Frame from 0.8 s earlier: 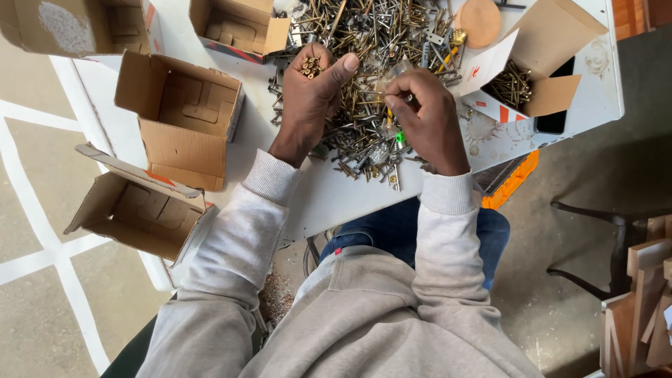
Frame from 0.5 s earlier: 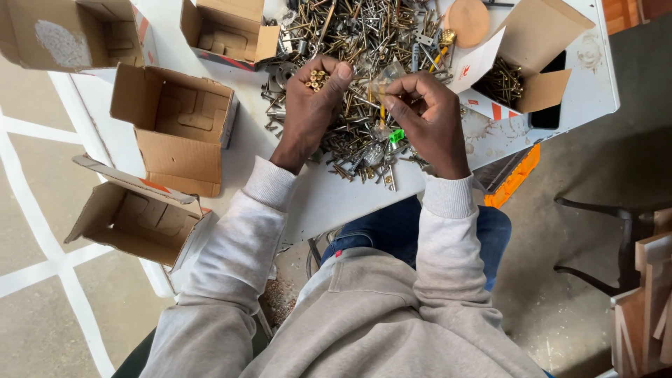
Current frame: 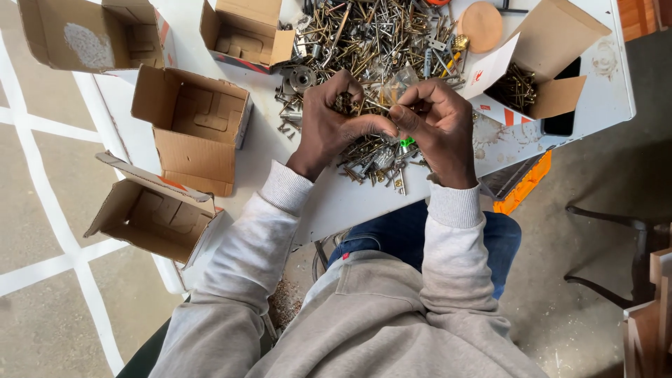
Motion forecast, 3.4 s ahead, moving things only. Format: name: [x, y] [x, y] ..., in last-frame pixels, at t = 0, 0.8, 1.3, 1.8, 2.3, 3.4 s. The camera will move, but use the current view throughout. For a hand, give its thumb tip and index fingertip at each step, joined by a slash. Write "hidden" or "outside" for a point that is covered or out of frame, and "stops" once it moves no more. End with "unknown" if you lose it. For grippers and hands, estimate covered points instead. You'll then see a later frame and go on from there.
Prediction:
bunch of brass screws: [344, 103] [336, 91] [328, 85] [295, 71] [302, 72] [355, 100]
brass screw: hidden hidden hidden [379, 108] [379, 106] [397, 101]
left hand: [392, 128]/[354, 107] [380, 101]/[346, 98] [362, 82]/[351, 86] [304, 43]/[319, 66] [317, 45]/[322, 78] [392, 105]/[384, 107]
right hand: [391, 109]/[402, 106] [382, 118]/[391, 86] [353, 102]/[375, 85] [390, 98]/[395, 98] [379, 110]/[383, 108] [395, 109]/[403, 98]

